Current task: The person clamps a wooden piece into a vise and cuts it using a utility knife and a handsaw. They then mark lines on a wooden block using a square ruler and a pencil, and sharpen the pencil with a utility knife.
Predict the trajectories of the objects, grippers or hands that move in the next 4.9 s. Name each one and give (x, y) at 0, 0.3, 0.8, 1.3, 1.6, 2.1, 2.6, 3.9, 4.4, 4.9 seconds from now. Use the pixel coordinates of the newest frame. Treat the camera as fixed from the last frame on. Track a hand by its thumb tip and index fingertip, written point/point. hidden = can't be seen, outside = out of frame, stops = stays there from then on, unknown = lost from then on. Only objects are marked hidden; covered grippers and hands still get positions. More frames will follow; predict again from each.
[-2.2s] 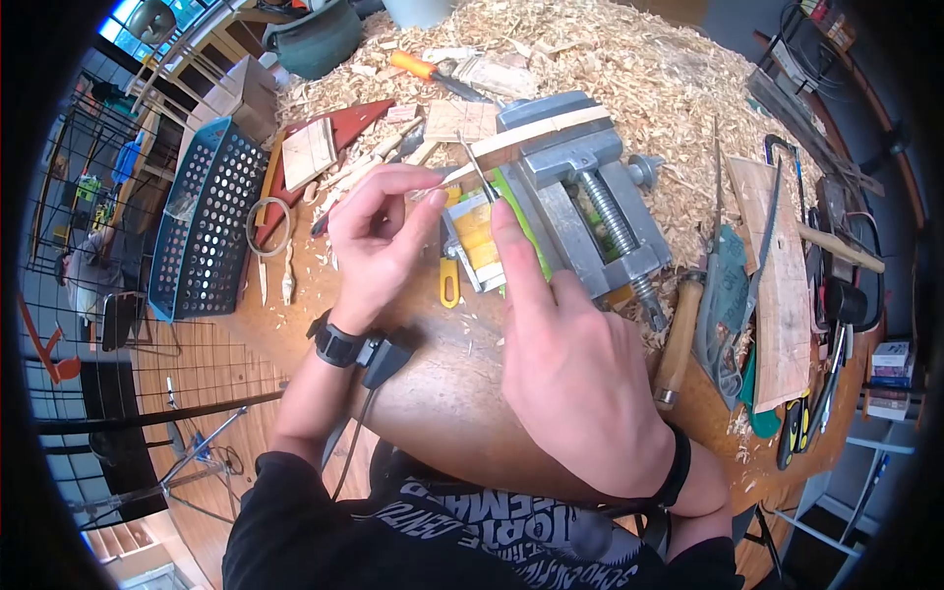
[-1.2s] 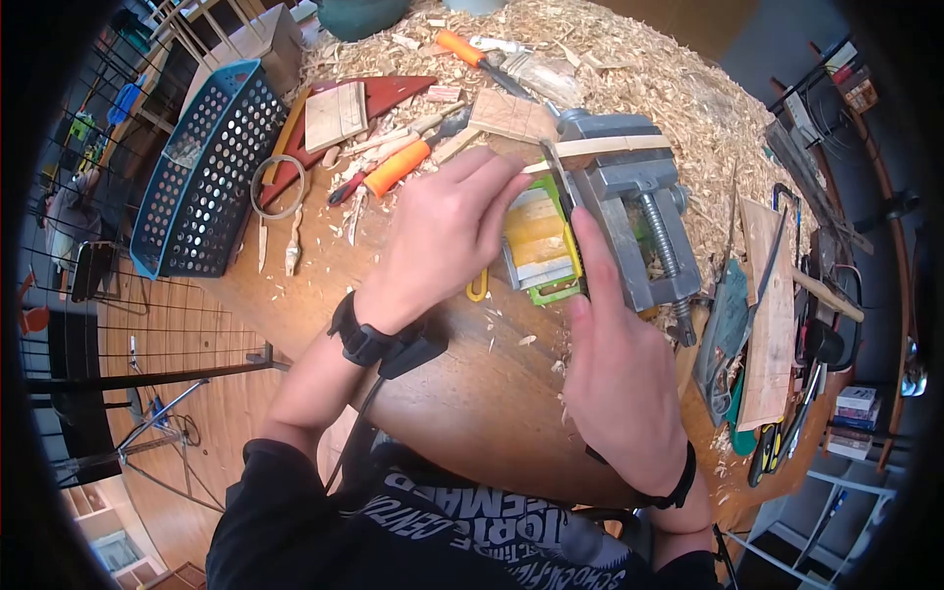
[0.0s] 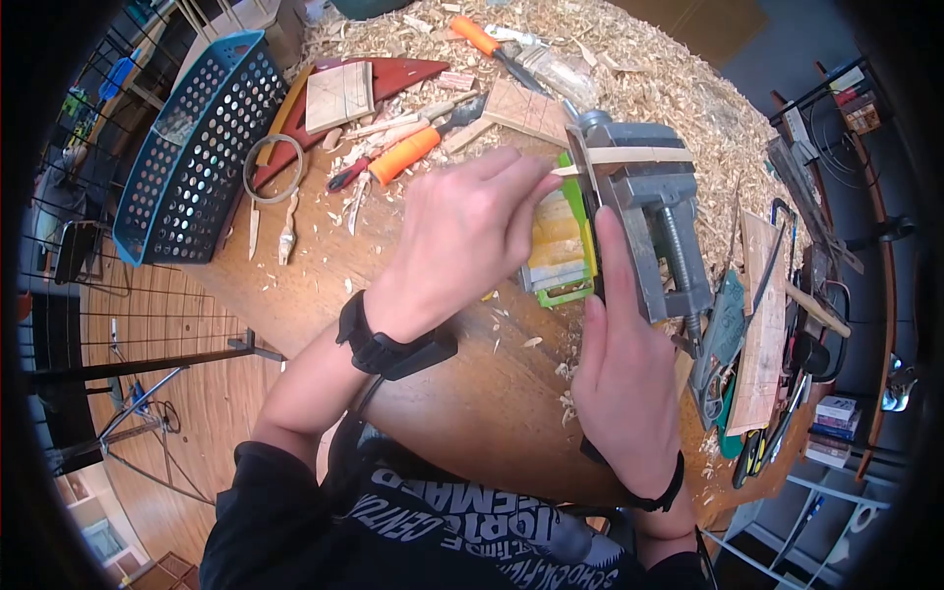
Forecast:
yellow and black utility knife: (597, 236) (599, 260) (624, 323) (598, 273) (564, 242) (574, 237) (568, 240) (575, 245) (589, 253) (584, 255)
left hand: (539, 183)/(538, 176) (537, 184)/(538, 179) (539, 182)/(538, 174) (528, 190)/(526, 180) stops
right hand: (598, 313)/(604, 220) (591, 330)/(616, 235) (609, 387)/(658, 302) (565, 320)/(605, 273) (542, 280)/(583, 263) (539, 261)/(582, 254) (531, 258)/(576, 256) (539, 267)/(586, 260) (553, 274)/(598, 267) (548, 279)/(597, 268)

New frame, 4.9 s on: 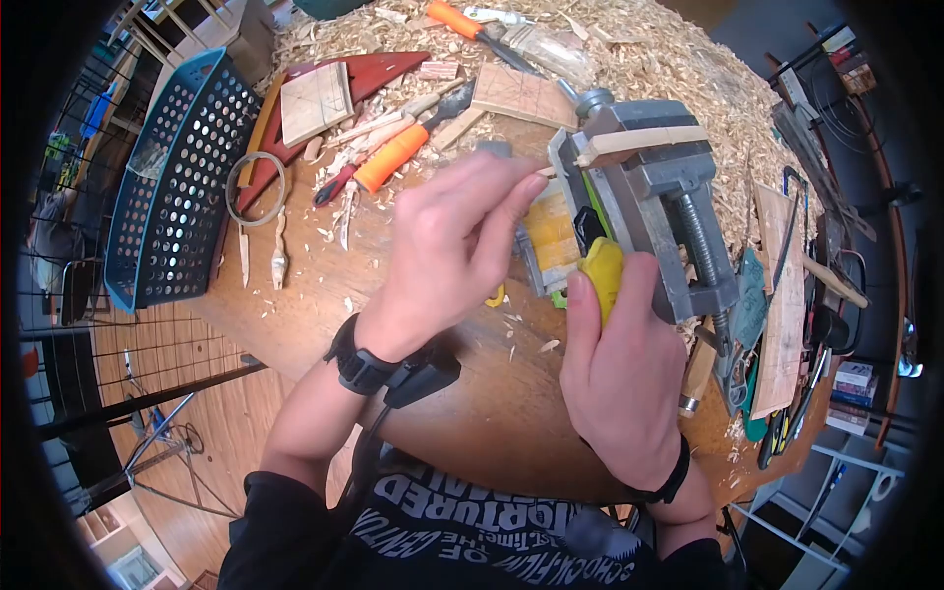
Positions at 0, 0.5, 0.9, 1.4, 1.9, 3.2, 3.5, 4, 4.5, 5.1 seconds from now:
yellow and black utility knife: (599, 257) (595, 243) (610, 245) (621, 252) (599, 243) (596, 235) (601, 239) (625, 259) (637, 278) (701, 312)
right hand: (561, 287)/(615, 269) (565, 273)/(610, 261) (585, 272)/(628, 262) (592, 283)/(637, 279) (575, 274)/(617, 267) (585, 268)/(616, 264) (588, 273)/(617, 256) (601, 288)/(639, 283) (610, 306)/(648, 295) (712, 332)/(668, 312)

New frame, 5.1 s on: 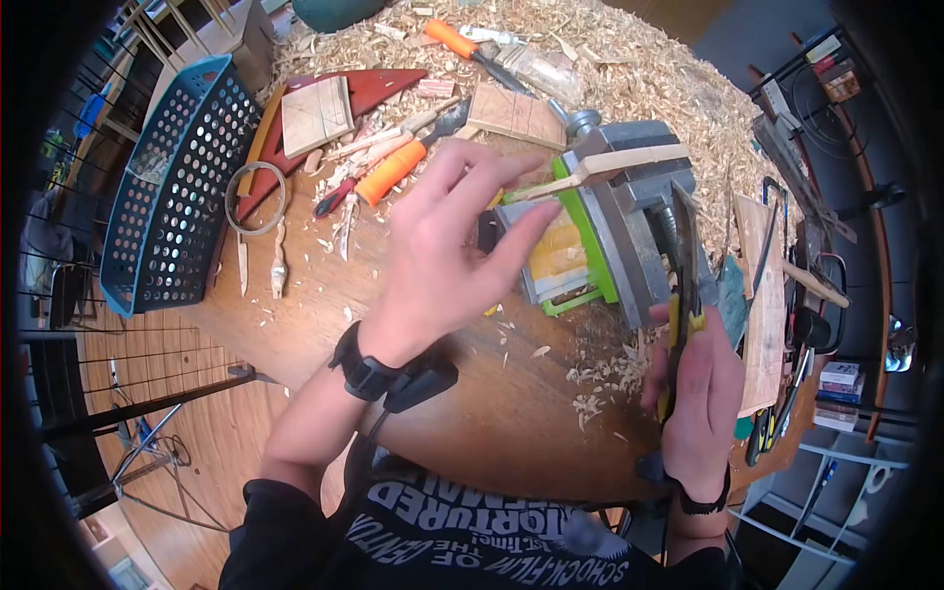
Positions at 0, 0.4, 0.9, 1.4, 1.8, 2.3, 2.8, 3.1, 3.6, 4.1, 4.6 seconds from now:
yellow and black utility knife: (683, 313) (666, 300) (638, 312) (577, 254) (577, 253) (585, 260) (598, 269) (601, 270) (606, 294) (638, 335) (605, 273)
left hand: (537, 206)/(535, 173) (550, 200)/(560, 175) (485, 152)/(478, 124) (524, 210)/(523, 193) (522, 206)/(530, 187) stops
right hand: (693, 329)/(653, 314) (677, 315)/(642, 305) (623, 341)/(628, 327) (552, 273)/(588, 265) (546, 276)/(589, 261) (552, 283)/(599, 271) (564, 289)/(610, 286) (570, 293)/(616, 287) (574, 323)/(616, 307) (627, 358)/(640, 319) (598, 296)/(614, 226)

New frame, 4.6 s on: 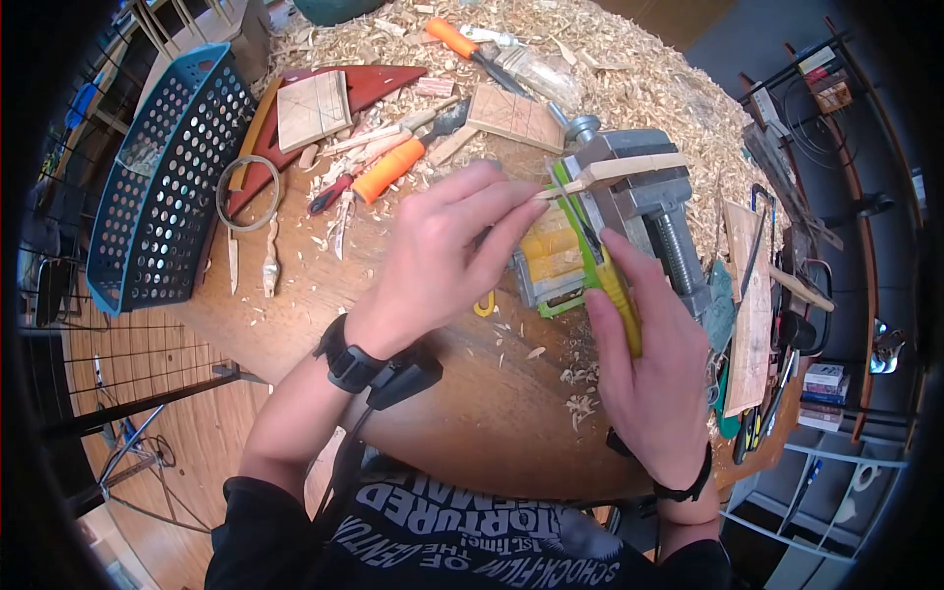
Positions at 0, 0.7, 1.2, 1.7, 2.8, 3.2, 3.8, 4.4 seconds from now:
yellow and black utility knife: (609, 277) (619, 240) (605, 232) (617, 233) (656, 262) (635, 253) (648, 240) (645, 208)
right hand: (601, 299)/(620, 232) (627, 278)/(626, 236) (618, 263)/(626, 239) (627, 260)/(643, 250) (648, 287)/(655, 232) (643, 291)/(634, 241) (661, 265)/(649, 228) (642, 219)/(626, 183)

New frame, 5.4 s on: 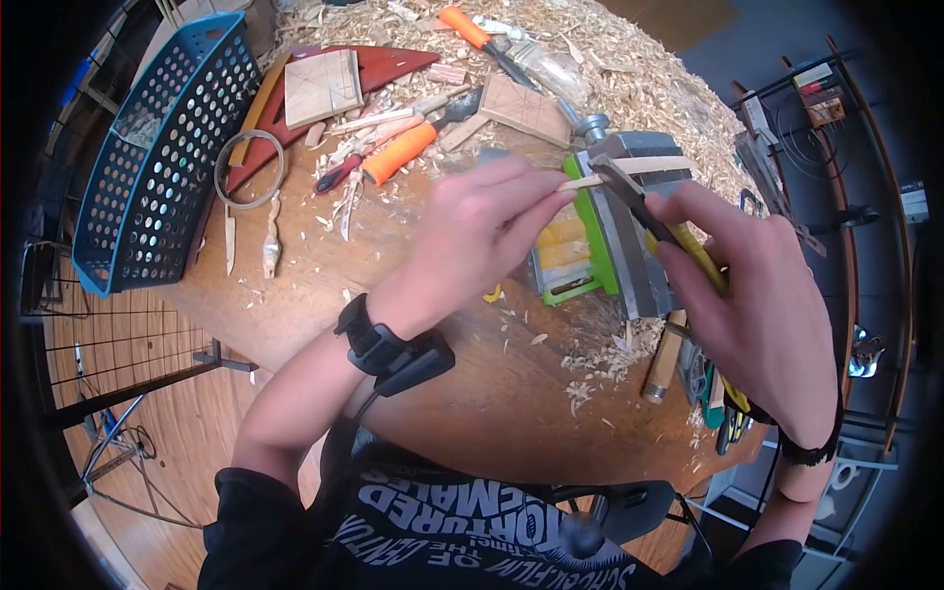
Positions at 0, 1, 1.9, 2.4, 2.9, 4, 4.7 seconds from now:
yellow and black utility knife: (676, 240) (636, 277) (642, 260) (631, 252) (621, 233) (630, 248) (619, 234)
right hand: (674, 253)/(668, 212) (633, 308)/(630, 231) (649, 295)/(646, 220) (641, 288)/(638, 213) (635, 262)/(625, 185) (643, 297)/(637, 221) (631, 268)/(624, 192)

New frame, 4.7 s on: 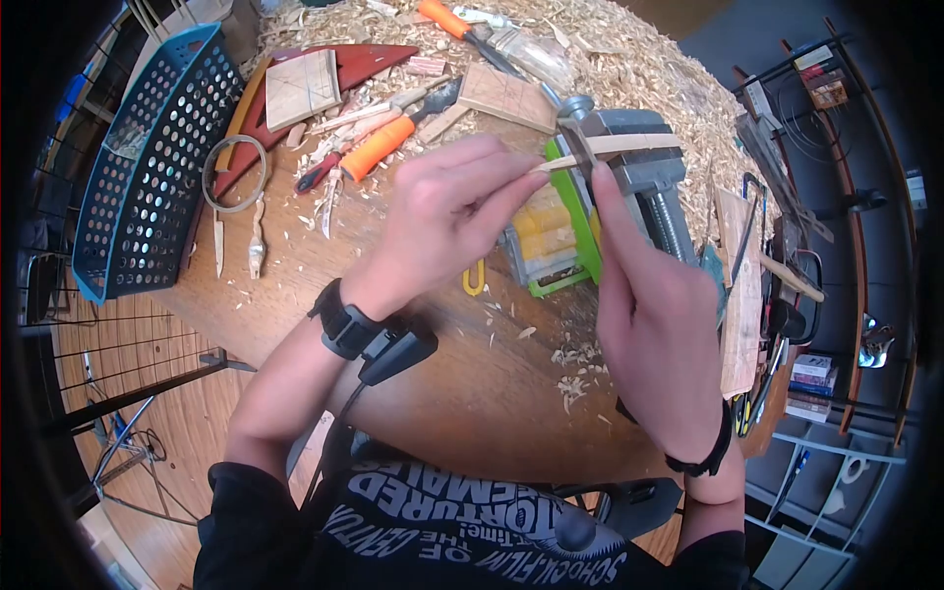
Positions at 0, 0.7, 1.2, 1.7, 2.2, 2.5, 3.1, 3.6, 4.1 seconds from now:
yellow and black utility knife: (596, 218) (605, 219) (609, 218) (614, 251) (648, 301) (615, 243) (607, 227) (601, 211) (607, 242)
right hand: (613, 255)/(599, 172) (610, 229)/(598, 259) (608, 226)/(610, 254) (608, 263)/(614, 285) (655, 317)/(632, 323) (605, 263)/(608, 276) (600, 236)/(611, 255) (592, 221)/(603, 241) (595, 254)/(610, 267)

